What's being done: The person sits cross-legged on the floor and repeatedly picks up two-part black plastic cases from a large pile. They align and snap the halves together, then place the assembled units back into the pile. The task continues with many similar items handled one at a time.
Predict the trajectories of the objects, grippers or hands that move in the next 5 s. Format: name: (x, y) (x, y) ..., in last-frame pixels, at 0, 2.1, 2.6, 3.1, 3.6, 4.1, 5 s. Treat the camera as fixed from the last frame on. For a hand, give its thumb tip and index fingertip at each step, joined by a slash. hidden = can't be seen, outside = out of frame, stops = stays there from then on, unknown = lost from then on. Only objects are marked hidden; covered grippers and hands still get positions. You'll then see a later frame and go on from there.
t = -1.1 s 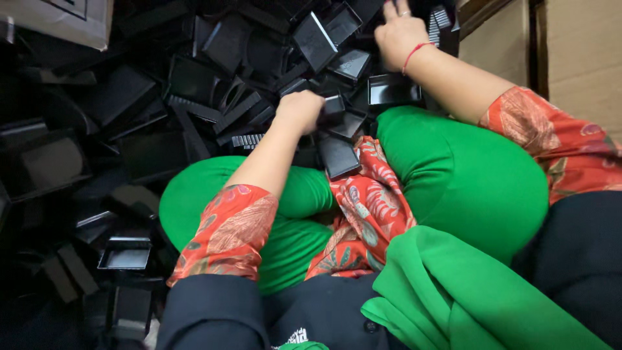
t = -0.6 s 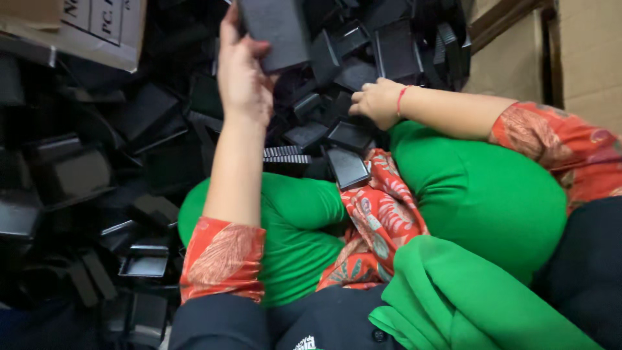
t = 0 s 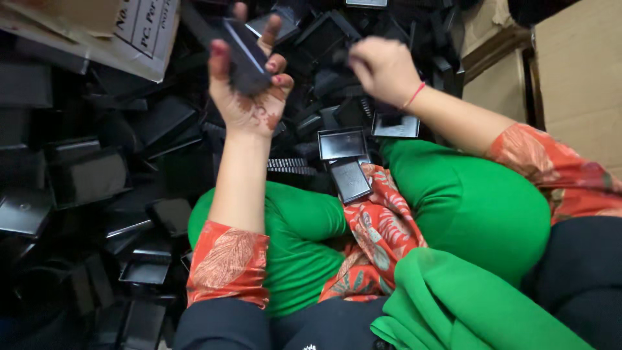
black plastic case half: hidden hidden hidden (320, 86) (288, 47) (302, 54) (312, 69)
black ribbed case half: (342, 145) (342, 145) (341, 155) (341, 159) (346, 56) (329, 43) (321, 62)
right hand: (352, 66)/(355, 62) (330, 132)/(316, 108) (355, 160)/(329, 123) (351, 158)/(338, 135) (359, 54)/(346, 37) (336, 62)/(334, 15) (327, 96)/(312, 37)

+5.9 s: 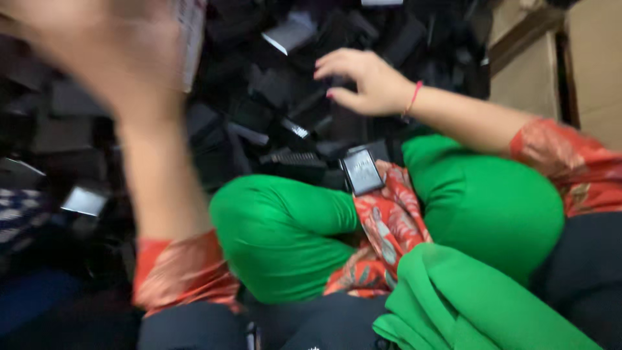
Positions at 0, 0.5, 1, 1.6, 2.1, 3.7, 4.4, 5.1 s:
black plastic case half: hidden hidden hidden hidden hidden hidden (296, 83) (287, 58)
black ribbed case half: hidden hidden hidden hidden hidden hidden (353, 87) (303, 35)
right hand: (333, 96)/(320, 75) (356, 131)/(339, 86) (375, 136)/(359, 127) (361, 165)/(349, 156) (348, 50)/(334, 1) (350, 85)/(344, 57) (370, 104)/(353, 90) (342, 37)/(332, 9)

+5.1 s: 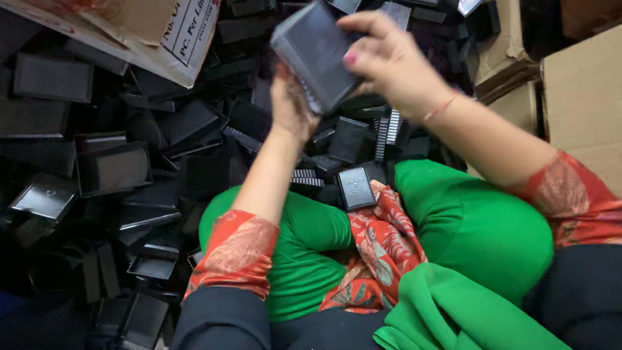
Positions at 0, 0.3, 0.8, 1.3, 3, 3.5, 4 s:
black plastic case half: (296, 73) (321, 71) (327, 72) (321, 66) hidden hidden hidden
black ribbed case half: (319, 53) (336, 71) (349, 68) (346, 60) hidden hidden hidden
black ribbed case half: hidden hidden hidden (351, 142) (351, 142) (351, 143) (348, 72)
left hand: (276, 58)/(311, 49) (323, 67)/(326, 60) (333, 68)/(324, 49) (345, 99)/(320, 40) unknown
right hand: (357, 62)/(350, 34) (360, 93)/(339, 37) (349, 100)/(345, 35) (356, 97)/(344, 49) (345, 120)/(340, 86) (362, 148)/(343, 126) (363, 81)/(355, 44)

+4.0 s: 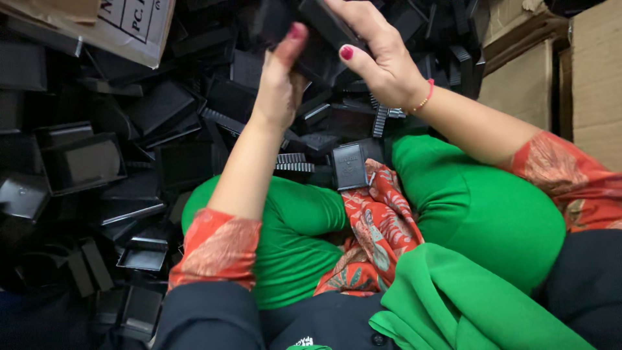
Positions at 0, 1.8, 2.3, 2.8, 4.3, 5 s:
black plastic case half: (280, 29) (214, 79) hidden hidden hidden hidden
black ribbed case half: (326, 41) (250, 58) hidden hidden hidden hidden
black plastic case half: hidden hidden hidden hidden (303, 32) (316, 56)
black ribbed case half: hidden hidden hidden hidden (355, 30) (325, 48)
left hand: (297, 43)/(300, 11) (274, 67)/(153, 37) (254, 15)/(231, 19) (322, 77)/(311, 75) (322, 62)/outside (323, 66)/(292, 19)
right hand: (350, 48)/(339, 3) (319, 109)/(297, 68) (363, 96)/(356, 64) (383, 129)/(373, 103) (353, 61)/outside (337, 89)/(324, 25)

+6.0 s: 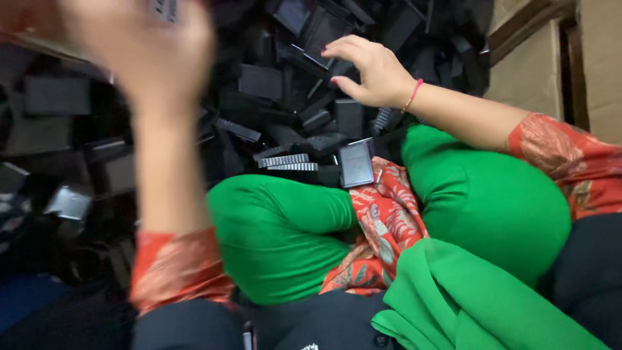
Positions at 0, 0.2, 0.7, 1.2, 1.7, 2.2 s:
black plastic case half: hidden hidden hidden (321, 71) (311, 56) (289, 77)
right hand: (337, 84)/(327, 57) (351, 111)/(339, 86) (369, 127)/(342, 122) (371, 122)/(367, 114) (333, 93)/(329, 57) (407, 60)/(412, 53)

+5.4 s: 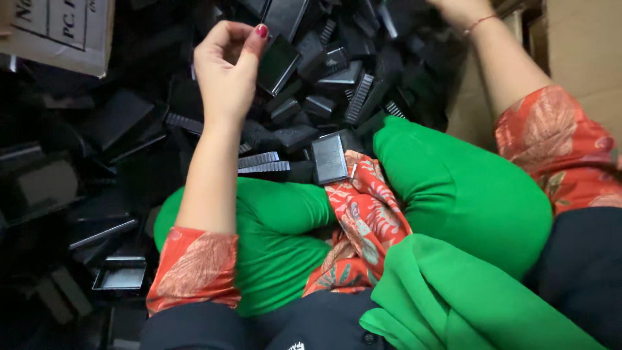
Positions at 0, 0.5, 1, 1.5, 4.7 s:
black plastic case half: hidden (260, 54) (261, 33) (256, 34) hidden
black ribbed case half: hidden (276, 39) (292, 26) (287, 33) hidden
left hand: (260, 33)/(257, 40) (224, 22)/(274, 4) (280, 55)/outside (287, 74)/(257, 4) (221, 39)/(248, 39)

